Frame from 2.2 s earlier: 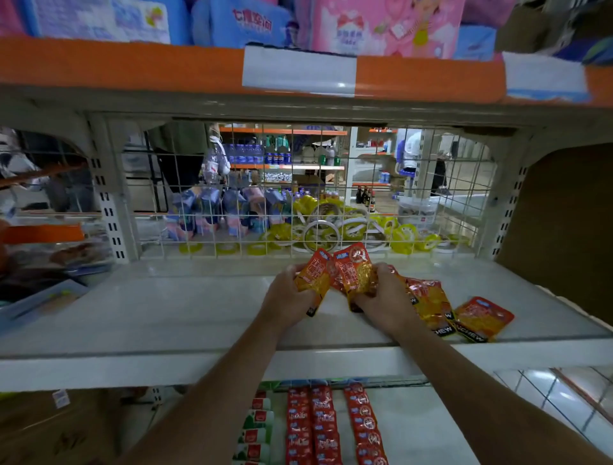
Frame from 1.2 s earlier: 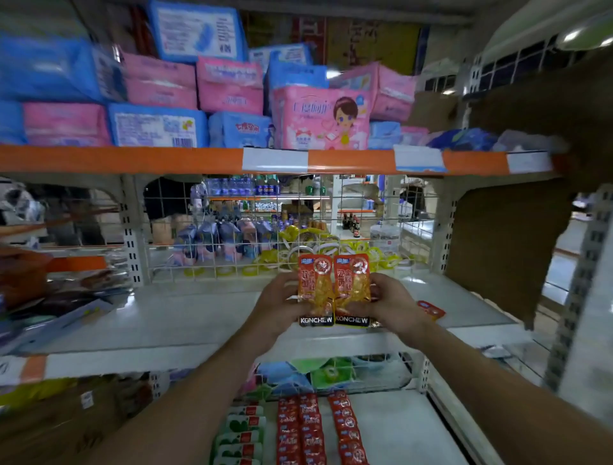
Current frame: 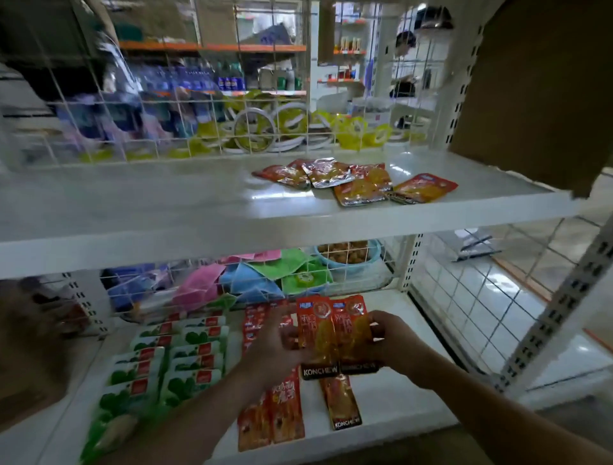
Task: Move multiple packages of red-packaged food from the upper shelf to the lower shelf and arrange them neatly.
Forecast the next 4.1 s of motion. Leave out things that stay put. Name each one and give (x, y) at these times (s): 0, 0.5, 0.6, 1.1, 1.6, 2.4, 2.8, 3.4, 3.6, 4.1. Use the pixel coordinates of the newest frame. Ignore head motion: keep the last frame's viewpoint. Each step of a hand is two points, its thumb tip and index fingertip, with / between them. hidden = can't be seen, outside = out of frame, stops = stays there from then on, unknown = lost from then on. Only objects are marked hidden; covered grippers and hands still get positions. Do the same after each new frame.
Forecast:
red KONCHEW snack packet: (316, 337) (331, 320) (339, 318) (351, 327) (351, 313) (342, 308) (334, 299) hidden hidden hidden
red KONCHEW snack packet: (353, 334) (363, 313) (368, 315) (375, 330) (382, 333) (366, 324) (347, 320) (340, 310) stops
left hand: (327, 356)/(303, 306) (330, 336)/(329, 313) (342, 334)/(337, 309) (349, 324)/(344, 313) (358, 330)/(357, 323) (341, 319)/(341, 307) (322, 326)/(321, 318) (319, 333)/(320, 320) (313, 332)/(315, 319) (313, 333)/(313, 320)
right hand: (352, 350)/(355, 330) (360, 324)/(368, 306) (365, 327)/(374, 310) (374, 343)/(380, 324) (381, 345)/(388, 326) (366, 336)/(373, 319) (344, 331)/(351, 325) (342, 318)/(347, 307) (341, 320)/(344, 311) (340, 322)/(345, 318)

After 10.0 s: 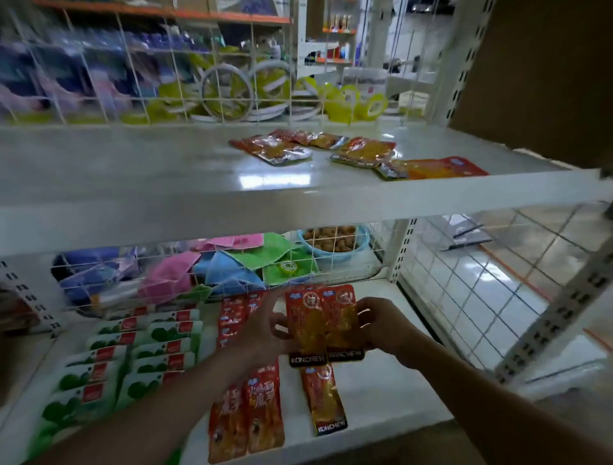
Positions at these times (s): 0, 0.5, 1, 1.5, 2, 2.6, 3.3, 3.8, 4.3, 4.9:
red KONCHEW snack packet: (307, 327) (326, 313) (332, 315) (331, 322) (326, 305) stops
red KONCHEW snack packet: (342, 323) (352, 305) (372, 324) (361, 329) (332, 331) (334, 335) stops
left hand: (309, 347)/(296, 288) (326, 334)/(313, 292) (333, 328)/(320, 288) (333, 329)/(315, 293) (312, 320)/(298, 289) (315, 322)/(301, 290) (321, 309)/(315, 285) (335, 313)/(324, 271) (386, 258)/(365, 206) (355, 143)/(341, 137)
right hand: (351, 339)/(349, 319) (353, 315)/(357, 303) (376, 334)/(378, 320) (365, 338)/(366, 324) (329, 331)/(338, 323) (332, 338)/(337, 333) (340, 318)/(351, 290) (352, 319)/(368, 273) (417, 235)/(432, 184) (376, 125)/(385, 173)

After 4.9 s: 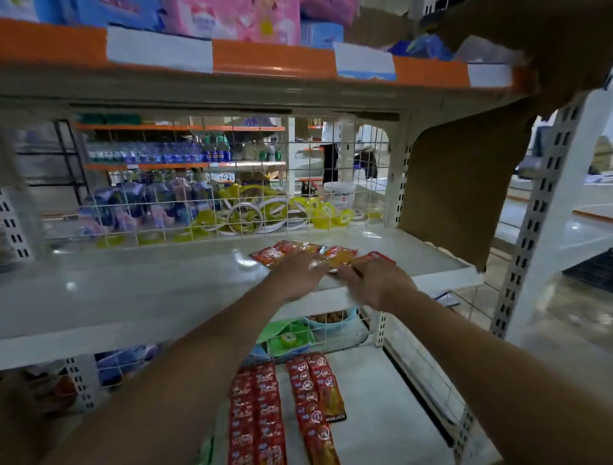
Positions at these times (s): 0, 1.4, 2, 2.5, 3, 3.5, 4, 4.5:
red KONCHEW snack packet: (339, 256) (324, 254) (289, 238) (284, 261) (298, 331) (309, 385) (306, 382) (323, 392)
red KONCHEW snack packet: (374, 260) (357, 247) (332, 233) (326, 252) (355, 325) (346, 379) (331, 375) (344, 380)
left hand: (327, 263)/(320, 255) (324, 263)/(320, 245) (289, 257)/(288, 237) (284, 280)/(280, 246) (296, 361)/(285, 311) (307, 410)/(298, 365) (309, 397)/(296, 352) (324, 402)/(316, 369)
right hand: (336, 258)/(348, 276) (354, 263)/(364, 246) (335, 262)/(342, 240) (331, 288)/(341, 257) (360, 366)/(368, 328) (355, 414)/(358, 382) (336, 398)/(337, 376) (347, 397)/(350, 382)

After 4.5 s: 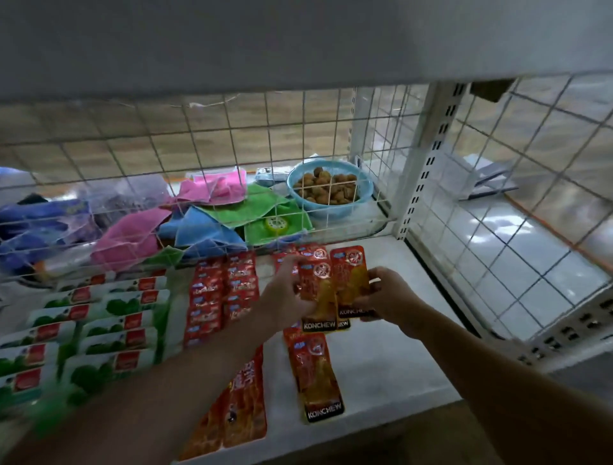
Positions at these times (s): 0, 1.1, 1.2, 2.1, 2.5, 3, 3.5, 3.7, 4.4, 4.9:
red KONCHEW snack packet: (319, 296) (335, 317) (334, 318) (329, 294) stops
red KONCHEW snack packet: (351, 282) (363, 311) (361, 314) (339, 334) stops
red KONCHEW snack packet: outside outside outside outside outside outside outside outside outside (204, 5)
left hand: (318, 310)/(309, 265) (338, 313)/(322, 275) (338, 313)/(322, 275) (313, 300)/(304, 268) (311, 294)/(297, 259) (276, 302)/(261, 230) unknown
right hand: (354, 304)/(360, 283) (365, 329)/(374, 309) (361, 332)/(370, 313) (339, 346)/(356, 328) (326, 291)/(348, 273) (311, 294)/(337, 229) unknown

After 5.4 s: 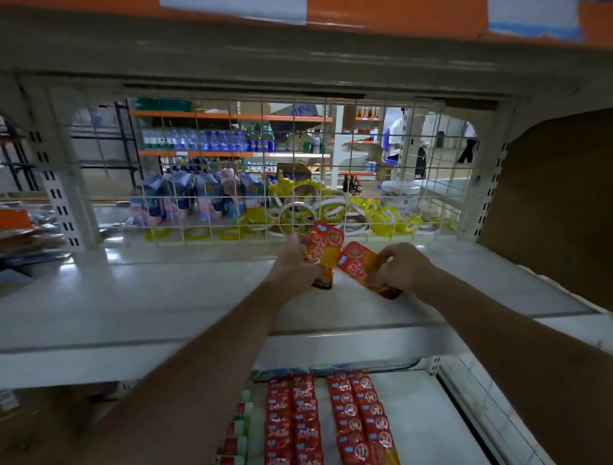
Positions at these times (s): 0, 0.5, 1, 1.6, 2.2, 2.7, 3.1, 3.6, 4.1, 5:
red KONCHEW snack packet: (323, 254) (333, 255) (391, 277) (422, 434) (379, 448) outside outside (388, 448) stops
red KONCHEW snack packet: (367, 268) (381, 256) (460, 279) (491, 433) (420, 444) (424, 449) (415, 462) outside outside outside
left hand: (326, 270)/(313, 244) (338, 283)/(331, 243) (389, 310)/(376, 260) (411, 464)/(400, 398) (376, 464)/(373, 406) outside/(389, 428) outside/(388, 425) outside/(380, 424) outside/(373, 445) outside/(355, 440)
right hand: (362, 283)/(376, 268) (376, 277)/(390, 263) (470, 319)/(470, 279) outside/(497, 422) outside/(427, 440) (430, 464)/(427, 443) outside/(419, 456) outside outside outside/(392, 436)

